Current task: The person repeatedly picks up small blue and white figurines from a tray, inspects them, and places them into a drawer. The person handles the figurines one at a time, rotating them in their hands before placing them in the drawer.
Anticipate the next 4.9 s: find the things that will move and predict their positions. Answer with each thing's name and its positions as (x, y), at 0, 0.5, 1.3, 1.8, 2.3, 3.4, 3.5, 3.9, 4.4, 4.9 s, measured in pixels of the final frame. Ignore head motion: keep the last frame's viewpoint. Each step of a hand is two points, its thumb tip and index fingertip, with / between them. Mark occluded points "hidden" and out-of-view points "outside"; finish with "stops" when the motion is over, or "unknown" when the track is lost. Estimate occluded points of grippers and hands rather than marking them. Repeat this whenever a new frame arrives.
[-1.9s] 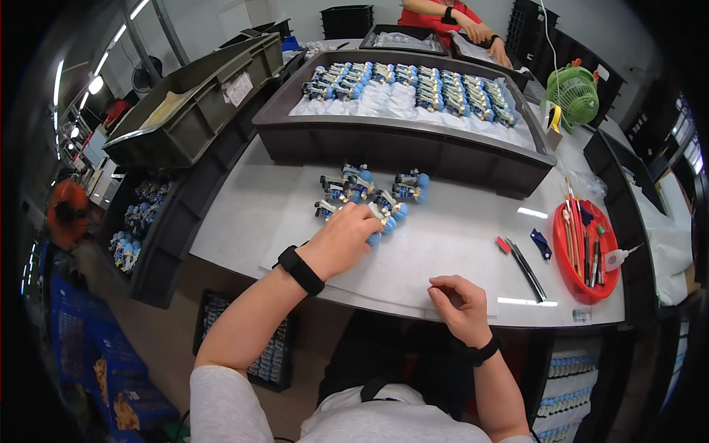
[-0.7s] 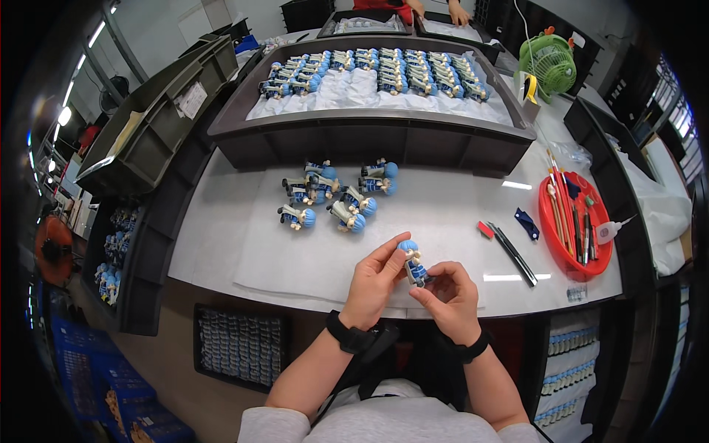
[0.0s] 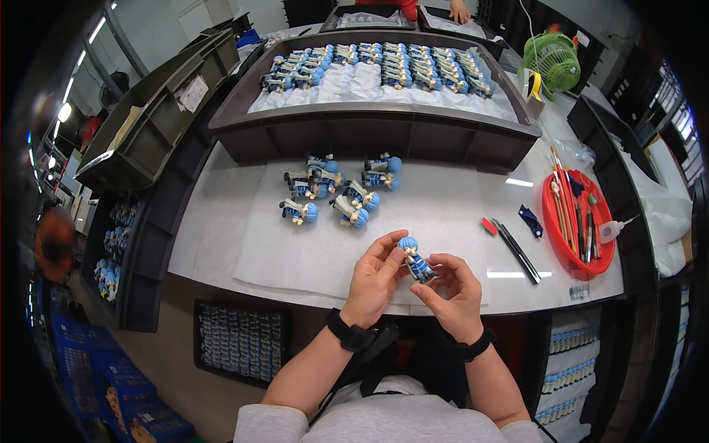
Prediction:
blue-haired figurine: (415, 260) (417, 259) (418, 259) (422, 263) (416, 263) (411, 257) (412, 257) (592, 342) (571, 405) hidden
left hand: (399, 249)/(406, 232) (398, 249)/(408, 232) (402, 251)/(407, 234) (408, 259)/(412, 237) (404, 256)/(410, 236) (403, 264)/(401, 231) (395, 256)/(393, 231) (384, 250)/(385, 230) (377, 248)/(379, 227) (385, 257)/(385, 238)
right hand: (414, 288)/(431, 260) (417, 288)/(432, 259) (424, 282)/(436, 257) (428, 282)/(440, 256) (427, 283)/(439, 255) (424, 275)/(425, 255) (431, 272)/(430, 252) (588, 349)/(596, 344) (570, 409)/(575, 409) (571, 408)/(579, 404)

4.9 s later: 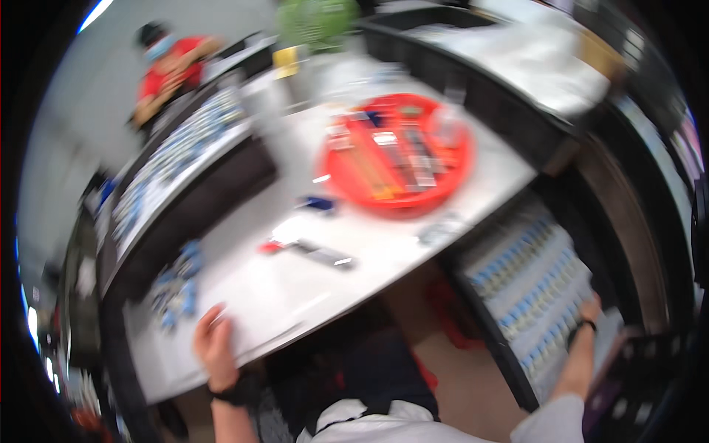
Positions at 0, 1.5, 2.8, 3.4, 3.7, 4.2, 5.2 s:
blue-haired figurine: (184, 303) (244, 321) (243, 320) (242, 319) (240, 319) (242, 320) (485, 254)
right hand: (588, 301)/(593, 291) (249, 332)/(239, 310) (250, 335)/(242, 300) (251, 334)/(243, 299) (249, 339)/(242, 301) (253, 320)/(243, 302) (491, 269)/(499, 252)

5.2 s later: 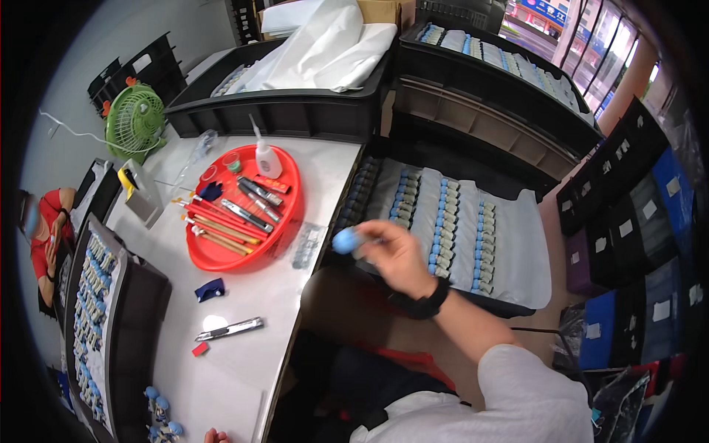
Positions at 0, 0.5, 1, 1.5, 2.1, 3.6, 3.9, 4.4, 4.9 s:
blue-haired figurine: (352, 240) (495, 198) (487, 198) (486, 196) (486, 196) hidden hidden hidden hidden
white liner sheet: (468, 236) (468, 236) (468, 236) (466, 241) (459, 236) (445, 231) (445, 231) (444, 230) (439, 231)
right hand: (367, 248)/(363, 230) (498, 202)/(499, 197) (494, 202)/(495, 193) (537, 260)/(554, 252) (523, 264)/(526, 242) (482, 264)/(487, 270) (477, 262)/(484, 271) (484, 254)/(495, 260) (477, 219)/(480, 231)

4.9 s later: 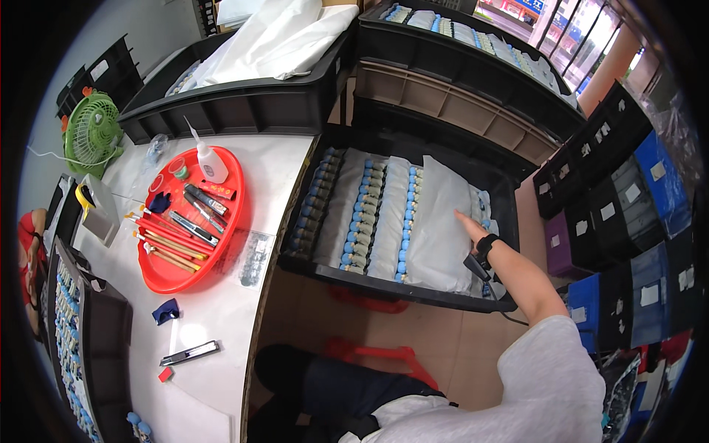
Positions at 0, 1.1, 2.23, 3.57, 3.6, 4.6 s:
white liner sheet: (414, 224) (372, 281) stops
right hand: (455, 210)/(459, 221) (378, 184)/(372, 170) outside outside stops

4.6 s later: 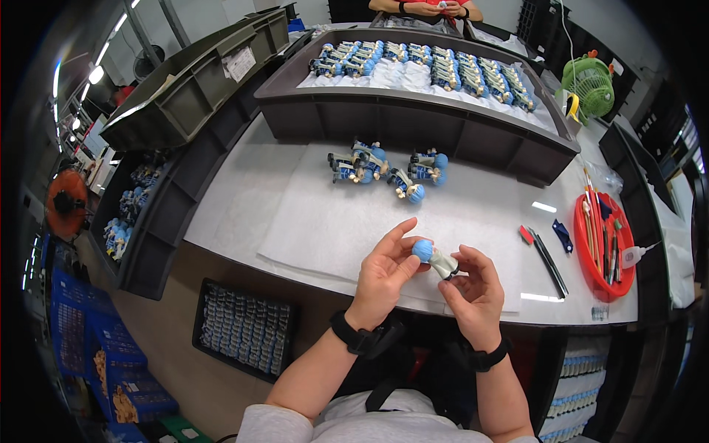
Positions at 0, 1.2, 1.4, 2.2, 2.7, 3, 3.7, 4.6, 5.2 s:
blue-haired figurine: (435, 259) (428, 264) (443, 262) outside outside (573, 416) (595, 405) (567, 416) hidden
white liner sheet: (578, 388) (578, 388) (578, 388) (578, 388) (578, 421) (574, 401) (577, 388) stops
left hand: (419, 259)/(414, 220) (416, 264)/(421, 236) (420, 264)/(424, 234) (385, 237)/(391, 227) (387, 237)/(394, 229) (387, 239)/(395, 231) (383, 238)/(389, 230) (384, 239)/(390, 228) (408, 251)/(414, 241)
right hand: (443, 286)/(460, 248) (441, 276)/(445, 254) (446, 278)/(447, 256) outside outside (568, 419)/(572, 418) (586, 409)/(593, 403) (547, 431)/(551, 429) (546, 406)/(542, 407)

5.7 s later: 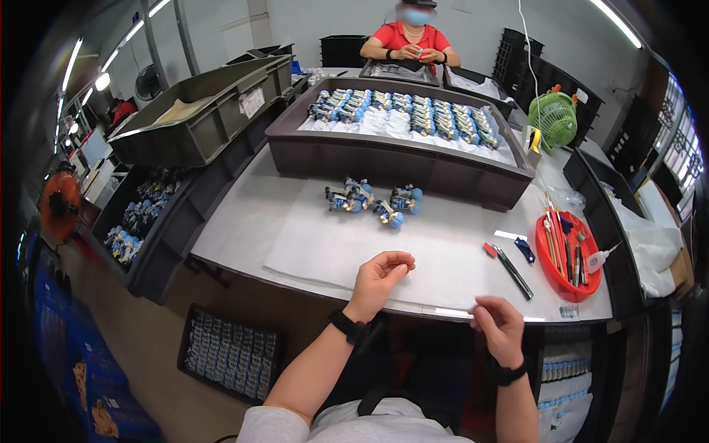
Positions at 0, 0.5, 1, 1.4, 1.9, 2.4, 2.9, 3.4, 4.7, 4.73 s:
bunch of blue-haired figurines: (422, 122) (422, 122) (422, 122) (422, 122) (422, 130) (425, 105) (434, 235) (436, 219) stops
bunch of blue-haired figurines: (445, 125) (445, 125) (445, 125) (445, 125) (445, 125) (445, 125) (445, 125) (445, 125) (371, 161) (356, 168)
left hand: (406, 267)/(411, 258) (404, 267)/(410, 259) (416, 274)/(425, 260) (414, 118)/(424, 102) (411, 141)/(425, 120) (415, 120)/(428, 95) (419, 242)/(446, 220) (468, 141)/(477, 127) (349, 178)/(394, 137) (336, 189)/(379, 148)
right hand: (480, 312)/(478, 302) (441, 278)/(442, 271) (444, 282)/(445, 274) (478, 297)/(479, 289) (479, 296)/(482, 287) (474, 297)/(477, 290) (473, 298)/(476, 291) (479, 297)/(482, 288) (477, 301)/(478, 293) (477, 301)/(478, 292)

